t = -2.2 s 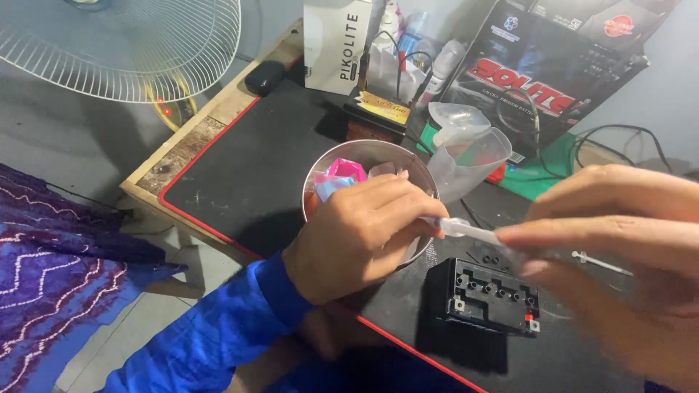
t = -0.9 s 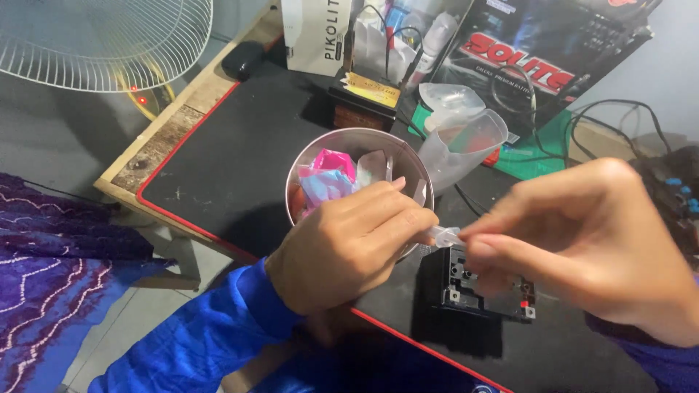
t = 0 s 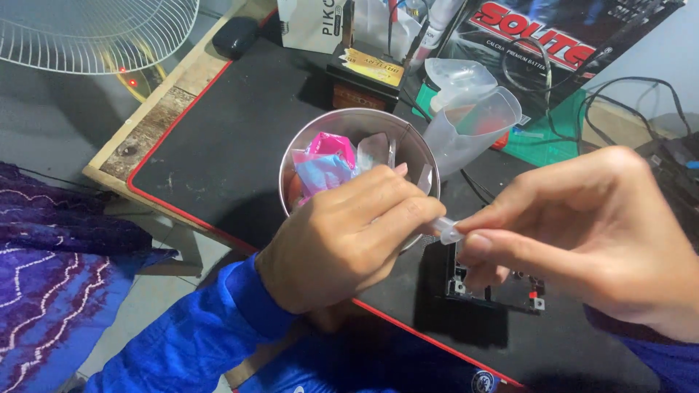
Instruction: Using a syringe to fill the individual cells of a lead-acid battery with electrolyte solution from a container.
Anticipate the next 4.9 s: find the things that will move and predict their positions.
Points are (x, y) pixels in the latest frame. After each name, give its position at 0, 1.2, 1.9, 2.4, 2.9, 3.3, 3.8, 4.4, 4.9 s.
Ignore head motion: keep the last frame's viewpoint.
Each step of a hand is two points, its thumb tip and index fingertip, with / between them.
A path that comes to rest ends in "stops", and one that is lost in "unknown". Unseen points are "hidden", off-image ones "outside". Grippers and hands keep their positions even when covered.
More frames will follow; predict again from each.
clear plastic syringe: (441, 228) (575, 267) (563, 261) (540, 260) (559, 272) (548, 268) (528, 258) (508, 248) (515, 254)
left hand: (417, 216)/(436, 220) (556, 267)/(573, 262) (548, 260)/(559, 257) (527, 256)/(538, 254) (543, 266)/(563, 257) (535, 263)/(549, 256) (510, 255)/(527, 251) (499, 251)/(502, 245) (493, 251)/(508, 251)
right hand: (468, 250)/(460, 247) (594, 265)/(584, 270) (580, 262)/(571, 260) (556, 262)/(549, 258) (567, 266)/(559, 264) (564, 270)/(559, 267) (547, 257)/(536, 252) (523, 252)/(525, 255) (520, 262)/(529, 261)

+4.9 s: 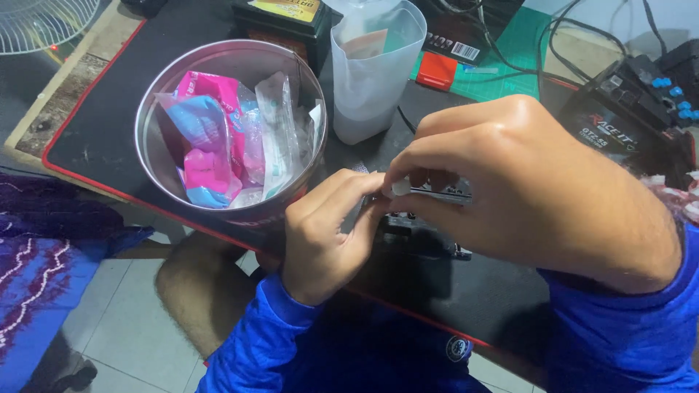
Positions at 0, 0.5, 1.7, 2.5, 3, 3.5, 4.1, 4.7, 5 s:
clear plastic syringe: (395, 189) (399, 195) (389, 190) (428, 187) (427, 188) (424, 189) (420, 196) (416, 200) (421, 197)
left hand: (383, 190)/(391, 187) (389, 196)/(395, 190) (387, 201)/(391, 195) (430, 194)/(434, 186) (431, 195)/(433, 184) (429, 198)/(430, 186) (418, 200)/(416, 195) (416, 204)/(418, 195) (413, 199)/(414, 194)
right hand: (392, 196)/(402, 194) (418, 166)/(437, 156) (397, 215)/(398, 186) (436, 173)/(443, 178) (442, 183)/(447, 183) (436, 187)/(442, 186) (423, 208)/(426, 193) (424, 188)/(461, 196) (455, 149)/(468, 150)

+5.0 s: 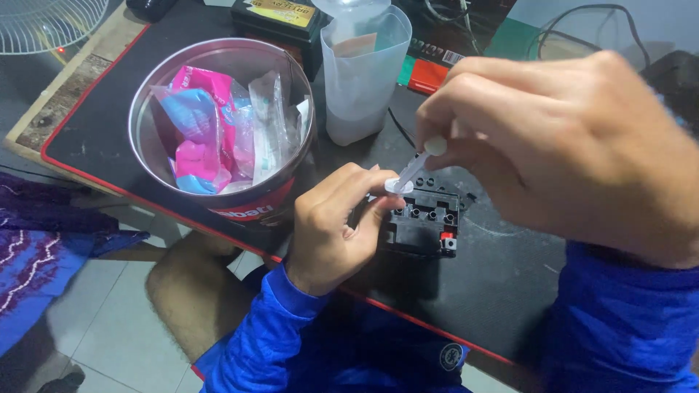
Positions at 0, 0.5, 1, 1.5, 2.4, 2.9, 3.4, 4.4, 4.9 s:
left hand: (396, 191)/(396, 184) (388, 194)/(397, 186) (391, 198)/(393, 190) (396, 198)/(393, 195) (393, 199)/(395, 192) (401, 201)/(390, 197) (389, 200)/(401, 181) (387, 197)/(398, 183) (393, 201)/(407, 175)
right hand: (429, 134)/(441, 135) (420, 157)/(424, 137) (429, 147)/(428, 144) (434, 146)/(428, 142) (405, 157)/(402, 171) (401, 163)/(407, 176) (408, 154)/(418, 165) (400, 157)/(426, 164) (396, 161)/(423, 167)

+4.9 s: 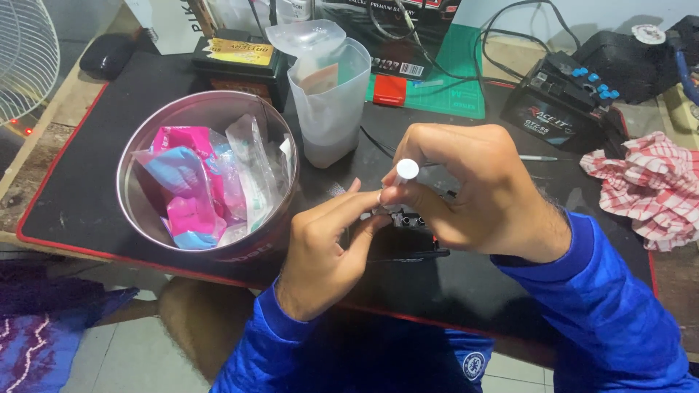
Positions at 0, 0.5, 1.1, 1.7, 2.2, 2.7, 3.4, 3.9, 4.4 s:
clear plastic syringe: (387, 204) (385, 202) (383, 205) (388, 209) (384, 200) (386, 208) (396, 202) (458, 210) (320, 208)
left hand: (383, 216)/(392, 191) (377, 212)/(388, 203) (371, 219)/(388, 200) (386, 215)/(380, 212) (373, 210)/(384, 200) (381, 214)/(379, 207) (389, 210)/(391, 203) (421, 204)/(432, 197) (260, 210)/(287, 175)
right hand: (381, 185)/(406, 185) (383, 184)/(396, 191) (380, 188)/(399, 187) (383, 182)/(405, 186) (390, 177)/(408, 186) (389, 179)/(402, 190) (395, 183)/(419, 185) (481, 201)/(498, 199) (355, 244)/(364, 187)

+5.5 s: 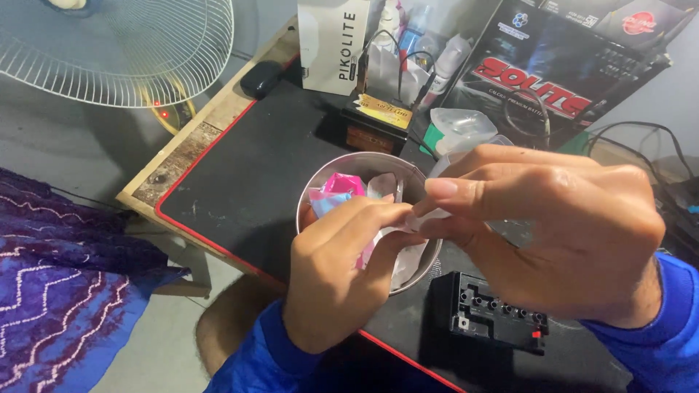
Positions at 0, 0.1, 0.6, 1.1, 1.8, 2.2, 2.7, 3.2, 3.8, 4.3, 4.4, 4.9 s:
clear plastic syringe: (417, 221) (415, 221) (417, 227) (417, 228) (425, 235) (409, 238) (397, 242) (425, 244) (423, 241) (412, 244) (427, 246) (410, 245)
left hand: (410, 222)/(409, 213) (407, 223)/(408, 210) (418, 228)/(417, 221) (412, 229)/(407, 220) (423, 234)/(418, 230) (411, 232)/(412, 236) (406, 235)/(412, 231) (427, 241)/(419, 239) (422, 239)/(416, 240) (421, 239)/(422, 235) (424, 245)/(426, 243) (414, 236)/(415, 228)
right hand: (432, 202)/(441, 190) (420, 213)/(436, 190) (421, 222)/(433, 211) (410, 232)/(409, 207) (470, 221)/(486, 231) (430, 235)/(469, 242) (414, 249)/(429, 259) (469, 233)/(466, 238) (477, 224)/(471, 232) (436, 242)/(428, 251) (479, 249)/(467, 251) (430, 237)/(432, 249)

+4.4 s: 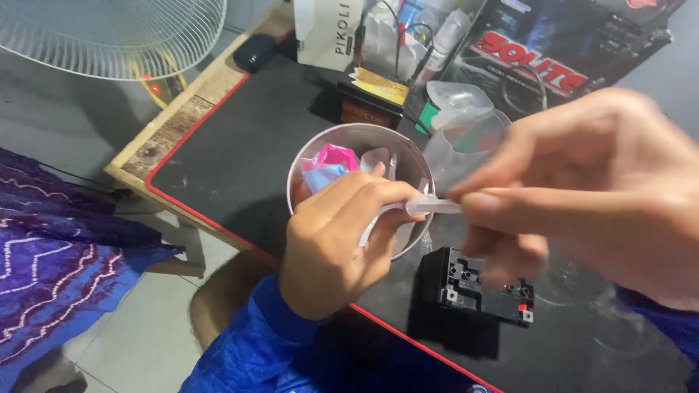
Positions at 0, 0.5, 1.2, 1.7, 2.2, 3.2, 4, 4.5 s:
clear plastic syringe: (417, 205) (401, 206) (420, 204) (407, 211) (406, 210) (418, 210) (630, 338) (593, 295)
left hand: (415, 203)/(417, 203) (406, 196)/(407, 189) (416, 204)/(410, 198) (404, 191)/(411, 197) (398, 196)/(410, 197) (403, 202)/(408, 198) (598, 338)/(628, 319) (591, 294)/(590, 288)
right hand: (469, 207)/(457, 211) (421, 197)/(423, 211) (435, 205)/(433, 210) (426, 213)/(417, 217) (421, 214)/(424, 219) (420, 222)/(425, 226) (658, 345)/(632, 333) (611, 297)/(595, 296)

